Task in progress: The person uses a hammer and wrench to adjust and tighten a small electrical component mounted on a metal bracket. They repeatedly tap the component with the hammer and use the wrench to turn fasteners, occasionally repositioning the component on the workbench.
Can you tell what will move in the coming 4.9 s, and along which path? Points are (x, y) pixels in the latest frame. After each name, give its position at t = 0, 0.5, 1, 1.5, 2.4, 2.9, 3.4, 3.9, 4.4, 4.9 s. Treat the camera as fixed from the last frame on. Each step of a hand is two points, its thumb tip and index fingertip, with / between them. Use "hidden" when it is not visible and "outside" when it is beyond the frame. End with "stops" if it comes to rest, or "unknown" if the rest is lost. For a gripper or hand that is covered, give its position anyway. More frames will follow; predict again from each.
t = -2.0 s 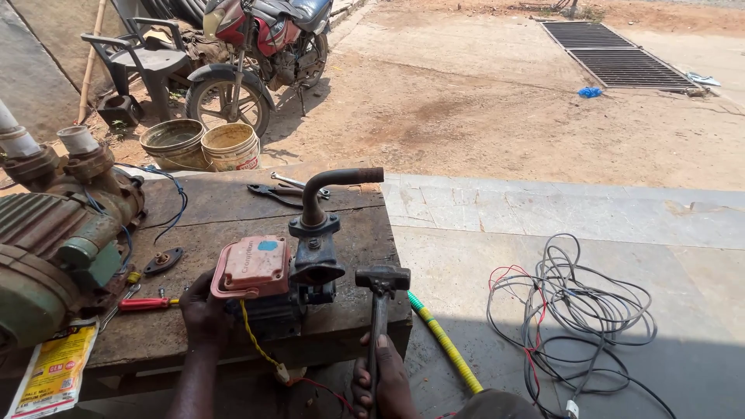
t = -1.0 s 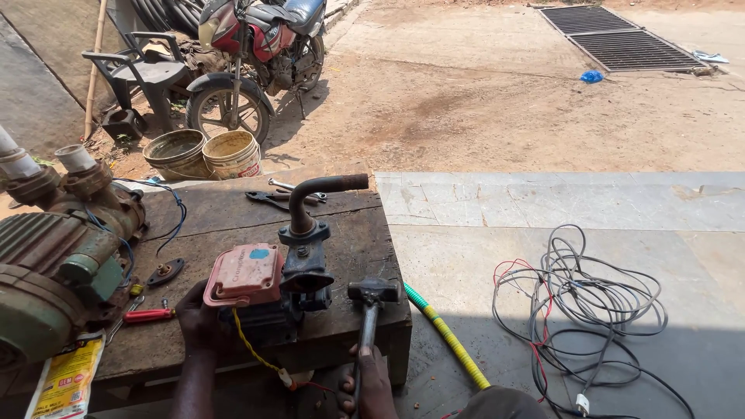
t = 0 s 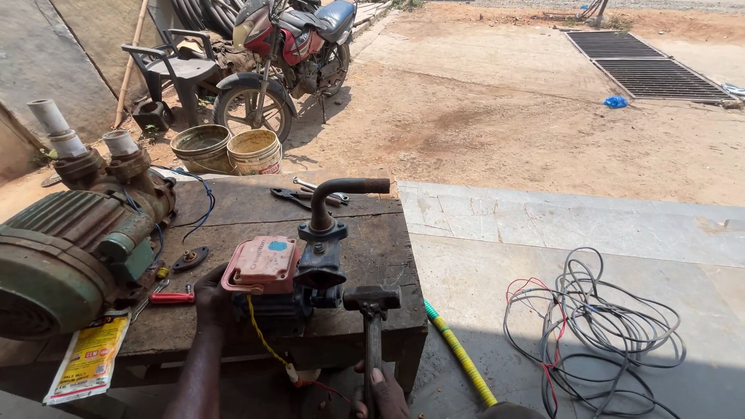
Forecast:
small hammer with metal handle: (372, 335) (374, 330) (380, 299) (381, 297) (375, 319) (373, 309) (399, 250) (401, 279) stops
small water pump with pink cover and bent pipe: (291, 271) (292, 274) (289, 277) (294, 269) (295, 265) (292, 266) (304, 266) (336, 263) (355, 262) (355, 266)
left hand: (241, 258)/(246, 249) (246, 262)/(250, 249) (240, 262)/(247, 248) (245, 250)/(251, 240) (244, 246)/(253, 239) (245, 250)/(252, 241) (246, 254)/(255, 249) (268, 282)/(275, 265) (283, 267)/(293, 258) (284, 281)/(290, 259)
right hand: (371, 363)/(353, 364) (377, 354)/(356, 354) (380, 315)/(362, 320) (377, 316)/(359, 318) (374, 334)/(355, 339) (379, 327)/(360, 333) (411, 281)/(418, 265) (370, 245)/(370, 196) (380, 261)/(405, 203) (385, 263)/(410, 204)

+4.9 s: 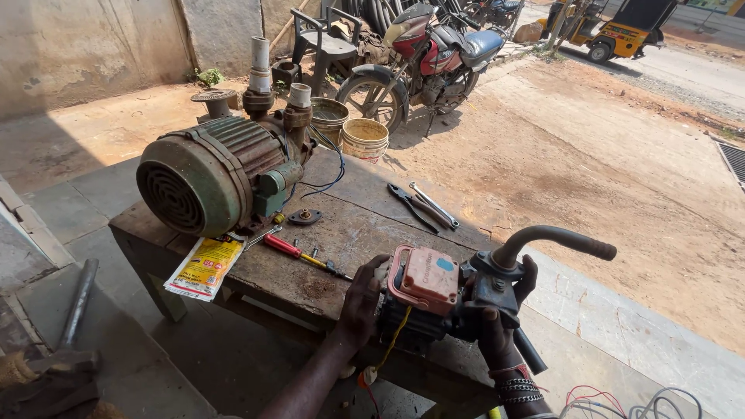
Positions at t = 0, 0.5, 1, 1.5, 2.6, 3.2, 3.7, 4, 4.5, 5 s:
left hand: (381, 275)/(389, 255) (383, 262)/(392, 262) (381, 258)/(383, 267) (386, 307)/(391, 269) (380, 313)/(380, 262) (377, 296)/(381, 249) (388, 252)/(373, 294) (374, 247)/(370, 234) (384, 261)/(367, 286) (386, 268)/(392, 246)
right hand: (488, 307)/(531, 258) (493, 314)/(526, 264) (491, 315)/(520, 267) (492, 318)/(508, 276) (490, 311)/(472, 294) (484, 304)/(467, 292) (485, 307)/(465, 300) (481, 307)/(470, 288) stops

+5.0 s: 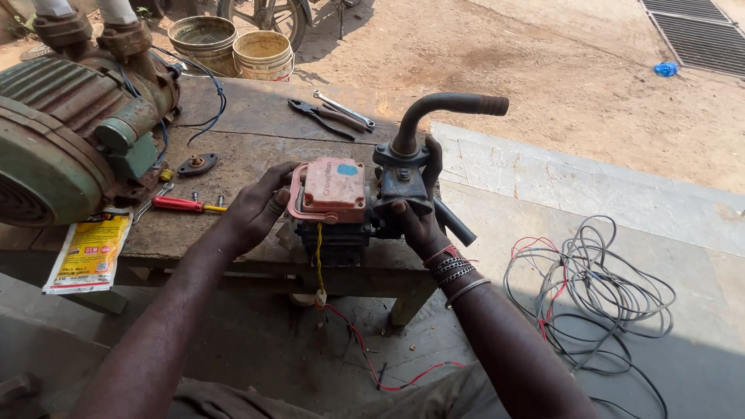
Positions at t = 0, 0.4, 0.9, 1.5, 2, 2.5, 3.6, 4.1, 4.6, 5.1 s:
small hammer with metal handle: (446, 215) (446, 215) (446, 215) (446, 215) (446, 215) (446, 215) (446, 215) (417, 184) (412, 159) (409, 161)
small water pump with pink cover and bent pipe: (362, 203) (362, 200) (363, 196) (367, 200) (367, 198) (375, 198) (318, 197) (318, 198) (328, 196) (333, 188)
left hand: (290, 191)/(297, 165) (307, 237)/(303, 205) (275, 168)/(281, 179) (302, 181)/(300, 191) (288, 215)/(287, 175) (302, 175)/(300, 193) (247, 180)/(252, 168) (315, 170)/(303, 165) (319, 167)/(310, 166) (327, 153)/(317, 155)
right hand: (397, 203)/(389, 188) (397, 206)/(385, 196) (396, 205)/(397, 170) (404, 205)/(392, 185) (409, 202)/(394, 194) (416, 201)/(415, 158) (346, 202)/(392, 151) (402, 222)/(407, 191) (420, 192)/(411, 168) (408, 177)/(393, 150)

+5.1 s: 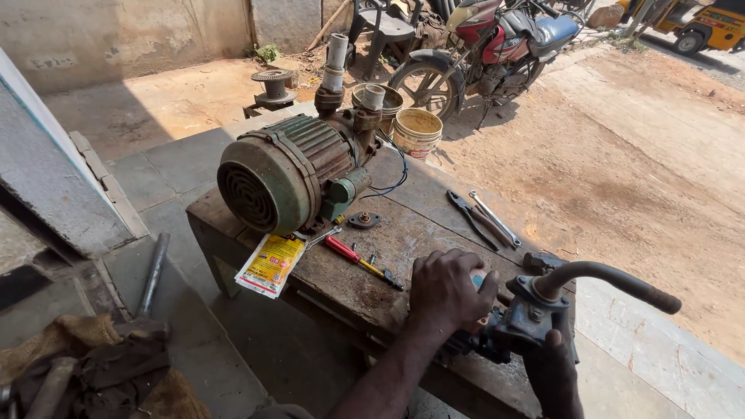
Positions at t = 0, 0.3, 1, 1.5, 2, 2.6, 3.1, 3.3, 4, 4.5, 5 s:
small water pump with pink cover and bent pipe: (498, 314) (485, 313) (485, 314) (485, 314) (485, 314) (481, 308) (486, 311) (485, 311) (487, 313) (481, 311) (481, 310)
small open-ended wrench: (320, 236) (320, 236) (326, 233) (300, 233) outside (518, 390) (521, 377) (521, 372) (513, 371) (515, 391) (520, 366)
left hand: (493, 273)/(478, 266) (391, 258)/(393, 249) (315, 251)/(313, 255) (322, 254)/(310, 252) outside (452, 294)/(441, 248) (457, 303)/(444, 263) (457, 305)/(440, 265) (437, 319)/(433, 274) (432, 316)/(429, 274) (432, 315)/(429, 273)
right hand: (563, 328)/(544, 286) (531, 342)/(570, 300) outside/(523, 395) outside outside (516, 403)/(521, 388) (517, 387)/(521, 398) (517, 380)/(520, 393) (504, 378)/(508, 386) (506, 400)/(515, 393) (521, 373)/(528, 383)

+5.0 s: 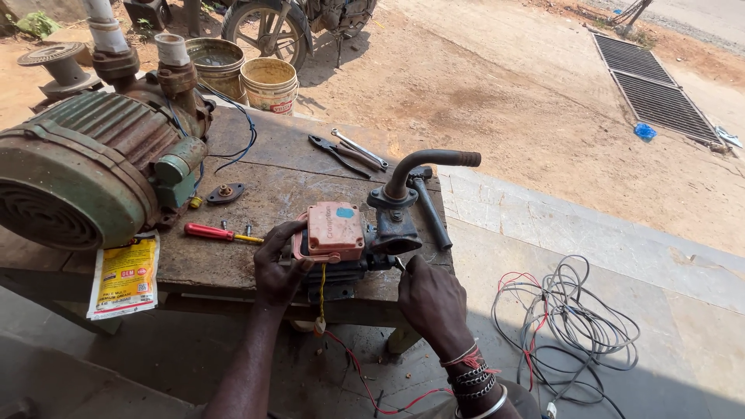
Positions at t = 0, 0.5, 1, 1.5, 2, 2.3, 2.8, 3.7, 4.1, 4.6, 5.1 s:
small water pump with pink cover and bent pipe: (357, 236) (359, 237) (357, 237) (357, 238) (357, 237) (358, 237) (359, 237) (342, 243) (347, 239) stops
small open-ended wrench: (404, 269) (395, 293) (403, 268) (403, 289) (413, 272) (403, 280) (397, 281) (388, 279) (465, 225) (425, 135) (515, 210)
left hand: (313, 259)/(302, 222) (313, 261)/(303, 223) (310, 261)/(301, 223) (310, 261)/(301, 223) (312, 260)/(301, 223) (311, 261)/(302, 224) (313, 261)/(302, 223) (285, 266)/(276, 226) (260, 251)/(266, 223) (274, 238)/(280, 225) (290, 189)/(272, 176)
right hand: (407, 274)/(415, 280) (396, 302)/(404, 304) (407, 273)/(411, 278) (399, 297)/(399, 300) (413, 271)/(422, 271) (398, 284)/(405, 289) (388, 290)/(394, 291) (395, 292)/(398, 298) (461, 226)/(450, 225) (426, 145)/(431, 148) (504, 213)/(492, 217)

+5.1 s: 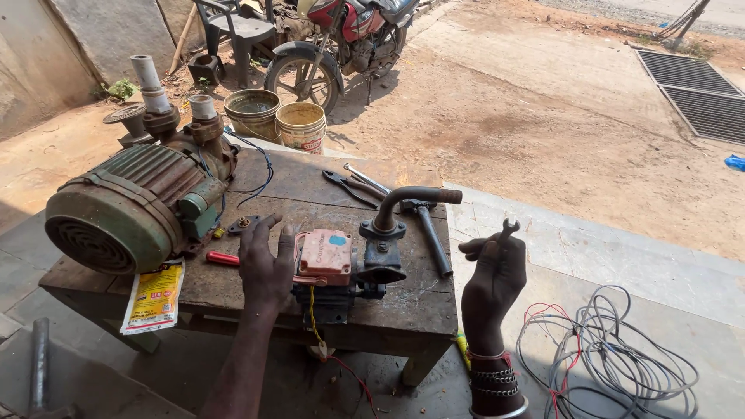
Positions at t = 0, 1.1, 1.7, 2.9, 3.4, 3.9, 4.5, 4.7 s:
small water pump with pink cover and bent pipe: (347, 264) (336, 279) (343, 283) stops
small open-ended wrench: (504, 237) (377, 303) hidden (393, 309) (385, 308) stops
left hand: (293, 222)/(280, 210) (329, 271)/(338, 245) (344, 268)/(348, 248) stops
right hand: (493, 241)/(483, 244) (387, 305)/(383, 300) (388, 295)/(370, 292) (395, 311)/(395, 309) (385, 310)/(379, 294) (393, 305)/(391, 294) (389, 309)/(390, 307) (386, 310)/(379, 298)

